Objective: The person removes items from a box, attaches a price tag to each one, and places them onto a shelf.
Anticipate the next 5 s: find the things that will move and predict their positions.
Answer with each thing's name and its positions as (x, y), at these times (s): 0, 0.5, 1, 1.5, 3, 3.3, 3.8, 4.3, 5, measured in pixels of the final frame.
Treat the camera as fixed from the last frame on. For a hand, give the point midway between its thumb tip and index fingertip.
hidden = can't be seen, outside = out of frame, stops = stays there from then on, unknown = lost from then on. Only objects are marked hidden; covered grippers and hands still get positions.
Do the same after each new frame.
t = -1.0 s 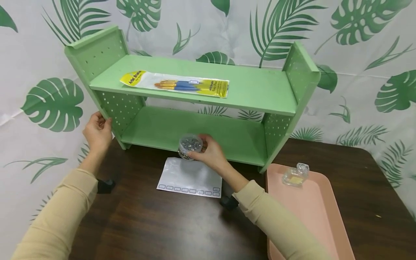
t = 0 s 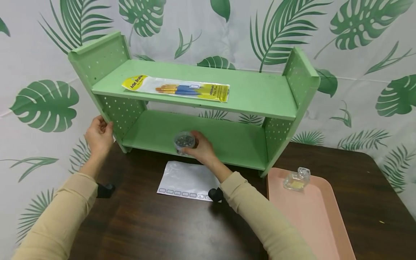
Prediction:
left hand: (111, 120) (111, 120) (111, 120) (111, 120) (111, 119) (111, 120) (108, 119) (127, 133) (236, 173)
right hand: (189, 140) (189, 139) (190, 138) (201, 145) (342, 211) (340, 213) stops

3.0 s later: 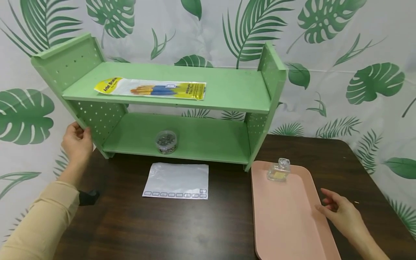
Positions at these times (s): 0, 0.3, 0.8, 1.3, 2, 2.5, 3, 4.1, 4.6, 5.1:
small glass perfume bottle: (279, 171) (279, 171) (279, 171) (279, 171) (279, 171) (279, 171) (279, 171) (281, 171) (283, 173) (288, 183)
left hand: (87, 125) (87, 125) (83, 125) (104, 137) (218, 169) (258, 177) (277, 168) (286, 162) (289, 166) (292, 177)

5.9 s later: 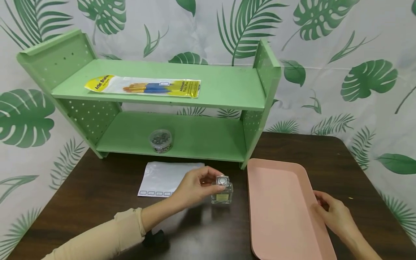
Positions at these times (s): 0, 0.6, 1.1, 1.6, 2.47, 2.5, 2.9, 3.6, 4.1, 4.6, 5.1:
small glass perfume bottle: (222, 191) (196, 212) (193, 219) stops
left hand: (226, 183) (199, 207) (195, 215) (195, 217) (191, 209) (190, 207) (154, 172) (147, 175) (149, 177) stops

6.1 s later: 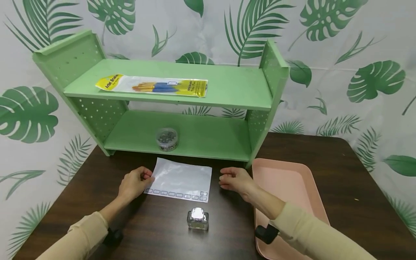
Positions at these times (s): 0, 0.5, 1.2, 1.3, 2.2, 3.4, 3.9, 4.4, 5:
small blue-bordered price sticker: (204, 194) (203, 193) (205, 199) (206, 198) (210, 190) (212, 190) (213, 188) (215, 186) (221, 182)
right hand: (224, 175) (212, 174) (213, 177) (215, 177) (214, 188) (214, 190) (216, 189) (219, 187) (226, 183)

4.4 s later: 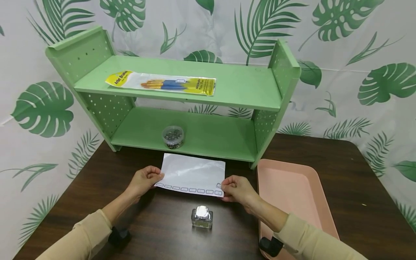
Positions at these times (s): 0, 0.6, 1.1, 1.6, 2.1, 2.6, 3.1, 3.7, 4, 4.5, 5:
small blue-bordered price sticker: (220, 186) (226, 182) (230, 186) (227, 195) (219, 205) (217, 206) (213, 205) (209, 214) (204, 222) (203, 225) (202, 225)
left hand: (165, 174) (160, 173) (157, 170) (195, 182) (218, 203) (215, 206) (210, 204) (206, 213) (201, 220) (199, 226) (199, 225)
right hand: (224, 186) (231, 183) (235, 187) (233, 195) (226, 203) (221, 204) (219, 204) (215, 214) (211, 223) stops

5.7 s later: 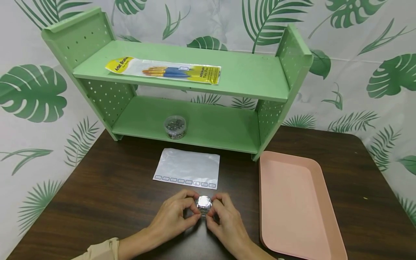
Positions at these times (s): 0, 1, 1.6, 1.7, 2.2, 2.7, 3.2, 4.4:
left hand: (200, 216) (199, 216) (199, 216) (199, 216) (199, 215) (198, 213) (197, 211) (146, 139)
right hand: (212, 217) (212, 216) (213, 213) (213, 213) (213, 212) (213, 211) (211, 207) (211, 208)

